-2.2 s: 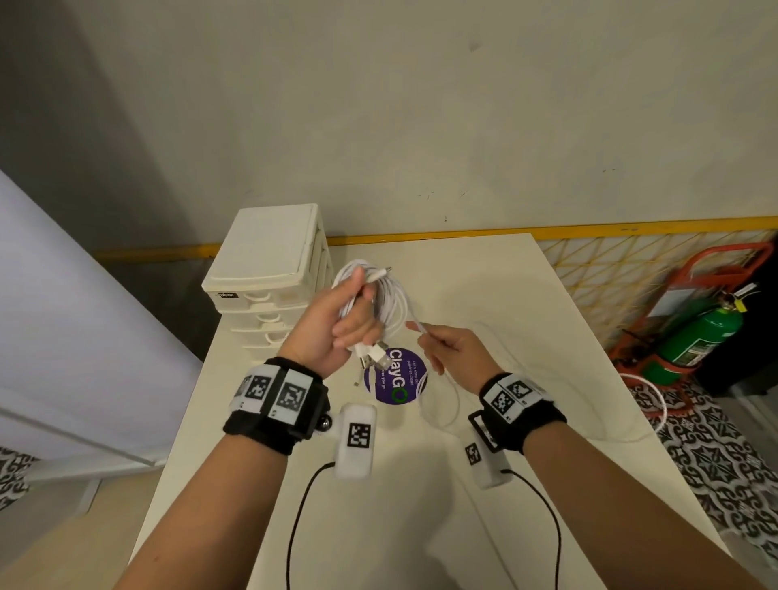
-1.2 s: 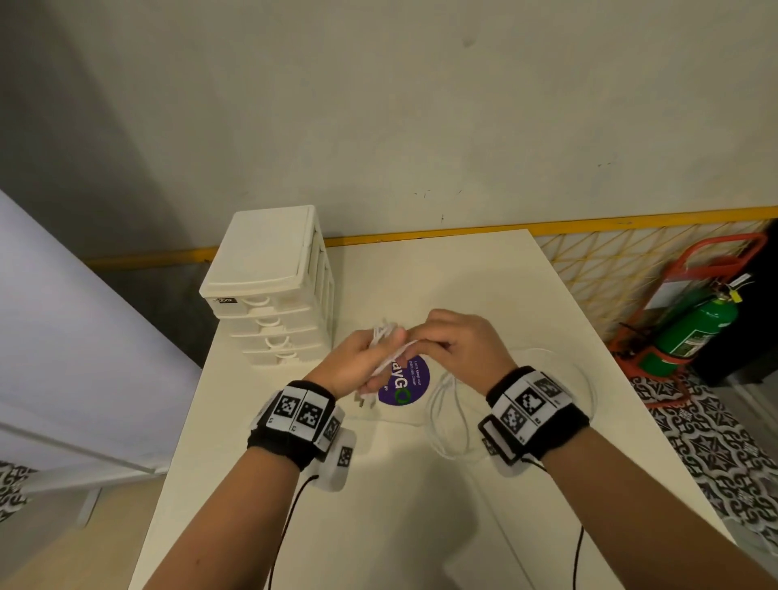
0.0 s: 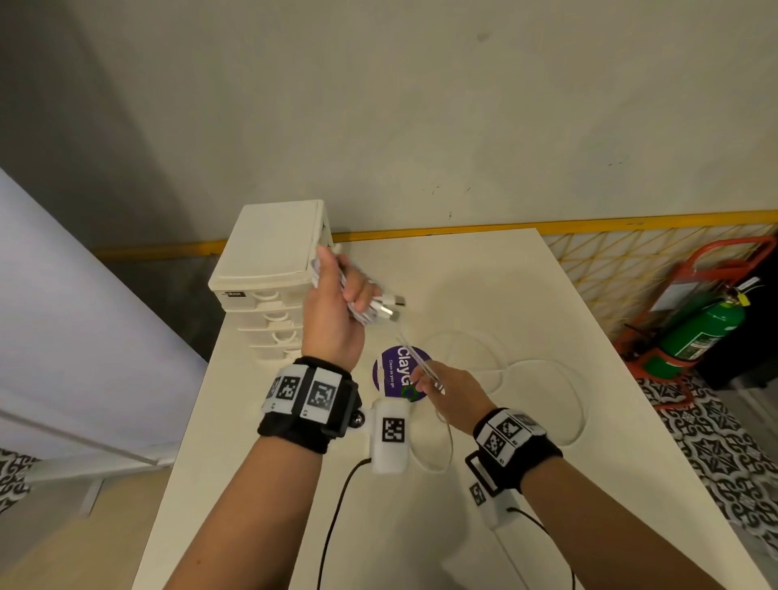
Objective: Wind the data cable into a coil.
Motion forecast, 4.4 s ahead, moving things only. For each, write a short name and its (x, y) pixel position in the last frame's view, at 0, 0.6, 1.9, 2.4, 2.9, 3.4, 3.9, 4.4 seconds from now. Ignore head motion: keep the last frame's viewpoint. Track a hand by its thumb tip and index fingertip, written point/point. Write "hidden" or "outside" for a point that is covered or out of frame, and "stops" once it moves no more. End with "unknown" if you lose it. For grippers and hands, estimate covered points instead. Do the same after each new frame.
white data cable: (350, 296) (385, 335) (344, 309) (364, 318) (316, 315) (314, 316) (375, 341) (374, 361)
left hand: (321, 248)/(352, 263) (420, 332)/(398, 371) (377, 312)/(356, 329) (395, 320)/(381, 343) (344, 316)/(340, 330) (341, 318)/(340, 330) (399, 350)/(387, 365) (398, 373)/(385, 375)
right hand: (425, 382)/(412, 381) (414, 373)/(403, 372) (454, 362)/(452, 364) (424, 363)/(439, 346) (450, 367)/(453, 361) (530, 355)/(525, 373) (439, 358)/(430, 330) (458, 333)/(446, 339)

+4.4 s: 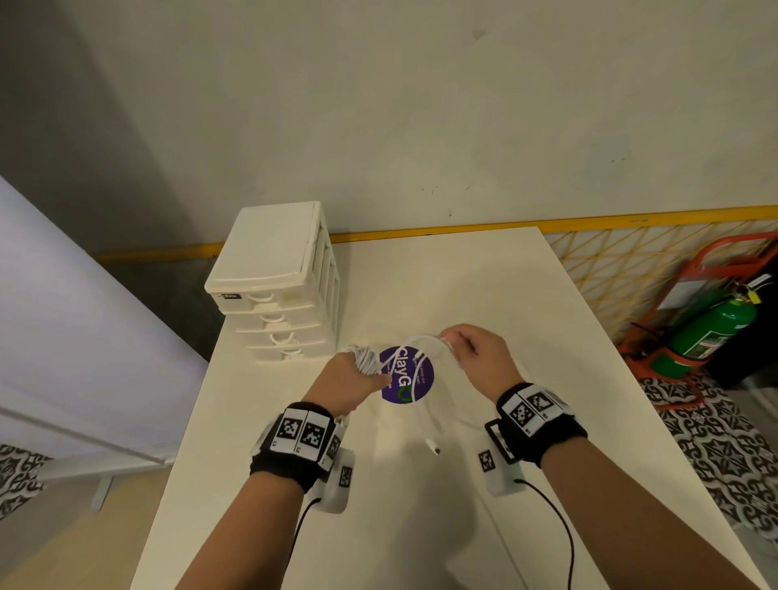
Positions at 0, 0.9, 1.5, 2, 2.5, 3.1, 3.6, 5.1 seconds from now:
white data cable: (367, 362) (321, 353) (400, 352) (313, 271) (397, 345) (382, 298) (329, 280) (396, 363)
left hand: (391, 374)/(377, 376) (347, 356)/(340, 370) (421, 341)/(402, 370) (334, 246)/(341, 270) (427, 351)/(406, 372) (337, 251)/(380, 282) (369, 267)/(370, 286) (409, 376)/(394, 393)
right hand: (452, 334)/(440, 340) (521, 328)/(539, 319) (420, 321)/(403, 299) (398, 389)/(386, 382) (413, 352)/(430, 332) (434, 358)/(430, 357) (398, 371)/(403, 381) (414, 374)/(411, 329)

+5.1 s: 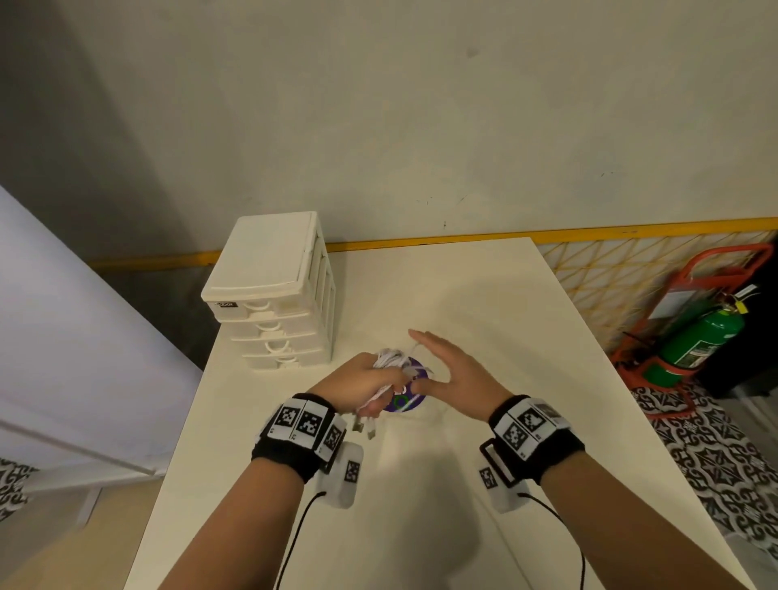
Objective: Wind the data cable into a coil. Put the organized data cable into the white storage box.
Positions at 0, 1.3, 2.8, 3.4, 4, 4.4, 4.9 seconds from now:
white data cable: (391, 371) (362, 317) (441, 338) (424, 341) (323, 373) (251, 388) (186, 342)
left hand: (404, 384)/(389, 402) (413, 320)/(383, 341) (457, 361)/(436, 310) (434, 330)/(427, 294) (325, 331)/(320, 315) (253, 339)/(262, 333) (179, 297)/(190, 311)
right hand: (409, 382)/(406, 337) (384, 374)/(390, 373) (456, 284)/(458, 307) (450, 301)/(432, 312) (322, 320)/(324, 346) (260, 331)/(261, 347) (288, 343)/(286, 351)

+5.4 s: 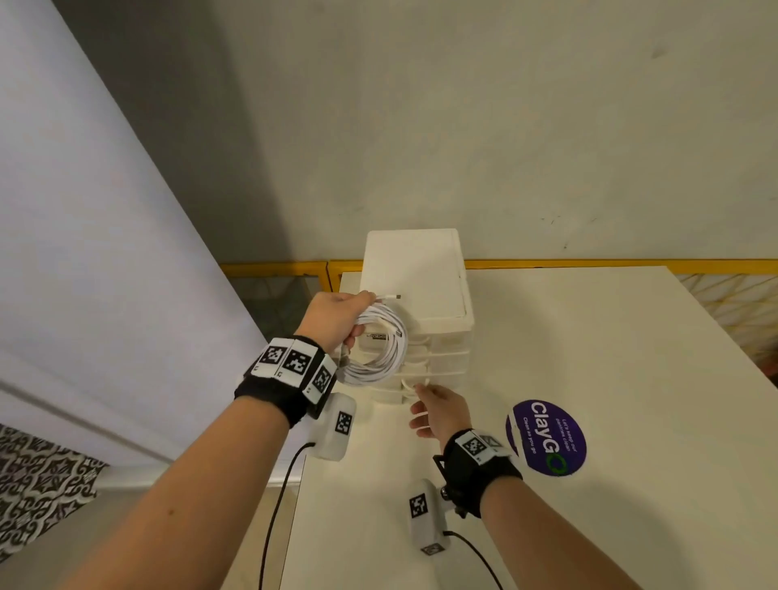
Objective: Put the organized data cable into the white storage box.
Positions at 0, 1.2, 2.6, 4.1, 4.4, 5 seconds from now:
white data cable: (372, 343) (372, 384) (432, 419) (410, 415) stops
translucent white plastic drawer: (413, 382) (418, 440) (418, 440) (416, 439) (413, 414) (410, 397)
left hand: (373, 293)/(376, 315) (368, 302)/(365, 318) (403, 405)/(404, 408) (410, 320)/(399, 293) (410, 320)/(400, 294) (404, 320)/(400, 297)
right hand: (415, 386)/(411, 395) (469, 426)/(477, 463) (462, 411)/(469, 433) (430, 468)/(433, 403) (428, 433)/(433, 384) (442, 416)/(428, 391)

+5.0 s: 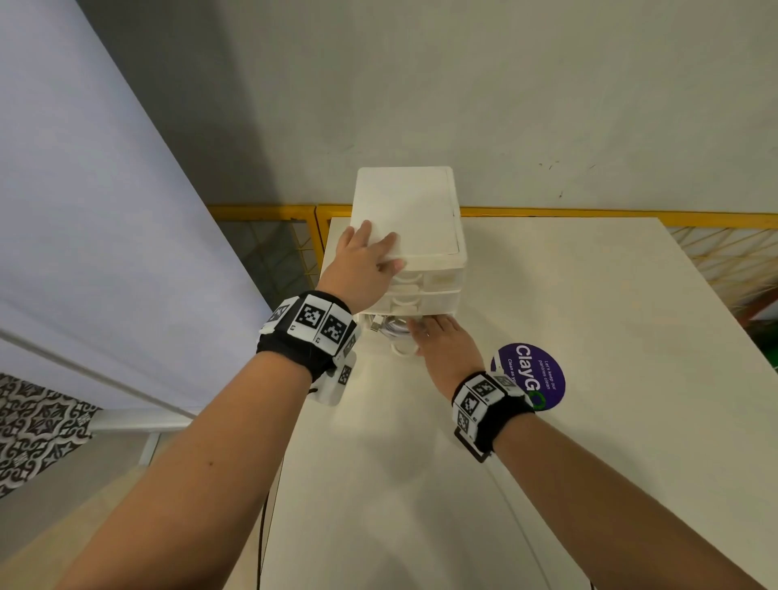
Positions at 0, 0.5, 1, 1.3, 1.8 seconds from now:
right hand: (430, 355)/(418, 332) (431, 337)/(424, 335) (421, 319)/(447, 301) (423, 317)/(447, 306) (405, 328)/(443, 305)

